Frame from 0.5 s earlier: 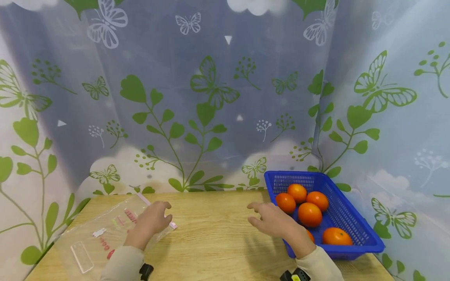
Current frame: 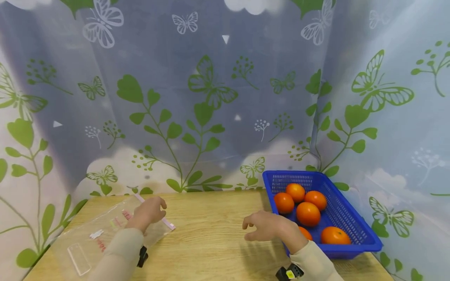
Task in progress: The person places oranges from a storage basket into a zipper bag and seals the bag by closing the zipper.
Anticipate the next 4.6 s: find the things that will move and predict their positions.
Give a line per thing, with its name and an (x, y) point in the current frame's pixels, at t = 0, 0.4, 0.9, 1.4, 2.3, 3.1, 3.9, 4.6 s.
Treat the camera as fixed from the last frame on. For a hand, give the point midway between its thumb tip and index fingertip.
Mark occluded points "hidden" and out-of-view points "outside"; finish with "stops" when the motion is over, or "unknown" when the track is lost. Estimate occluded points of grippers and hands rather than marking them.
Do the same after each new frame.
clear zipper bag with pink zipper: (101, 240) (101, 240) (101, 240) (103, 239) (116, 230) (122, 230) (136, 232) (149, 236)
left hand: (169, 206) (166, 205) (166, 208) (165, 211) (163, 213) (163, 219) (176, 225) (192, 231)
right hand: (244, 232) (242, 232) (242, 232) (243, 231) (242, 231) (239, 231) (237, 232) (233, 230)

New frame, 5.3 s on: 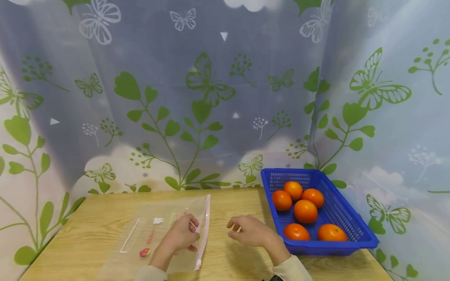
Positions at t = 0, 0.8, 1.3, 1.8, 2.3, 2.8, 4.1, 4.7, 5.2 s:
clear zipper bag with pink zipper: (156, 236) (163, 235) (165, 236) (170, 237) (172, 239) (175, 241) (188, 234) (198, 210) (198, 202)
left hand: (200, 227) (205, 227) (208, 226) (213, 228) (215, 231) (215, 227) (201, 219) (188, 212) (182, 212)
right hand: (228, 228) (226, 225) (224, 223) (224, 222) (224, 224) (224, 229) (226, 220) (236, 211) (241, 206)

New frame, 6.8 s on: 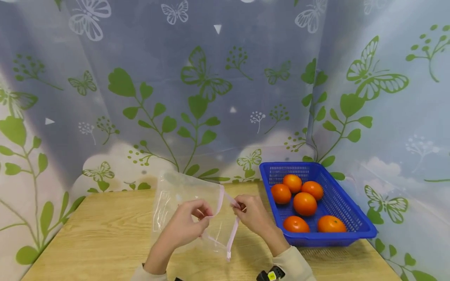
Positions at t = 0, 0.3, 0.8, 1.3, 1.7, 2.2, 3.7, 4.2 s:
clear zipper bag with pink zipper: (195, 212) (198, 216) (205, 224) (205, 225) (206, 226) (206, 226) (208, 228) (209, 228)
left hand: (212, 215) (217, 210) (219, 208) stops

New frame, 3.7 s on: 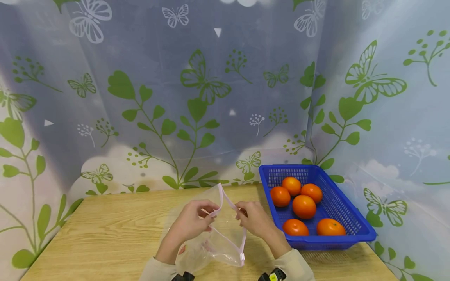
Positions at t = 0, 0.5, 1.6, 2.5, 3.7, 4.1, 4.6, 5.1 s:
left hand: (219, 210) (220, 211) (218, 208) (215, 206) (212, 203) stops
right hand: (236, 210) (236, 210) (243, 202) (266, 206) (286, 217) (285, 222) stops

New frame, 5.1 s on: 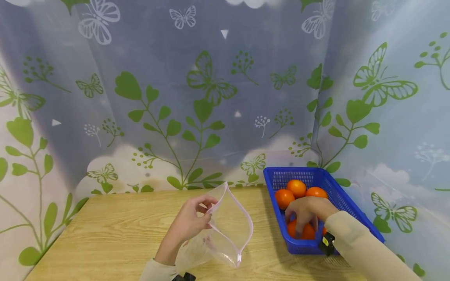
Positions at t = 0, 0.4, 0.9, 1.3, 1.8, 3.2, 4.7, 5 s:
orange: (301, 229) (299, 225) (295, 214) (289, 207) (276, 206) (240, 216) (226, 233) (208, 237)
left hand: (216, 206) (216, 206) (216, 205) (216, 205) (216, 205) (216, 205) (212, 201) (208, 198)
right hand: (288, 224) (287, 219) (286, 209) (278, 204) (267, 204) (235, 214) (227, 228) (228, 225)

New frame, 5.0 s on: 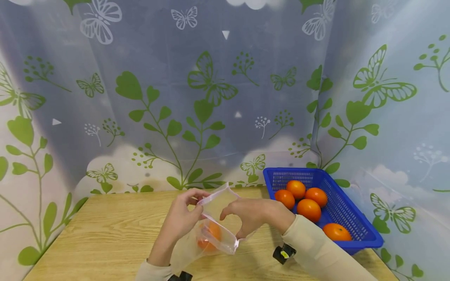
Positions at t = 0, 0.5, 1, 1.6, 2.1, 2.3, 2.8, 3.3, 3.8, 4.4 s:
clear zipper bag with pink zipper: (207, 229) (199, 225) (209, 230) (213, 232) stops
orange: (209, 237) (197, 227) (206, 241) stops
left hand: (208, 198) (200, 195) (206, 198) (210, 200) stops
right hand: (229, 225) (223, 221) (230, 210) (260, 197) (281, 197) (289, 200) (305, 207) (317, 216) (322, 220) (322, 222)

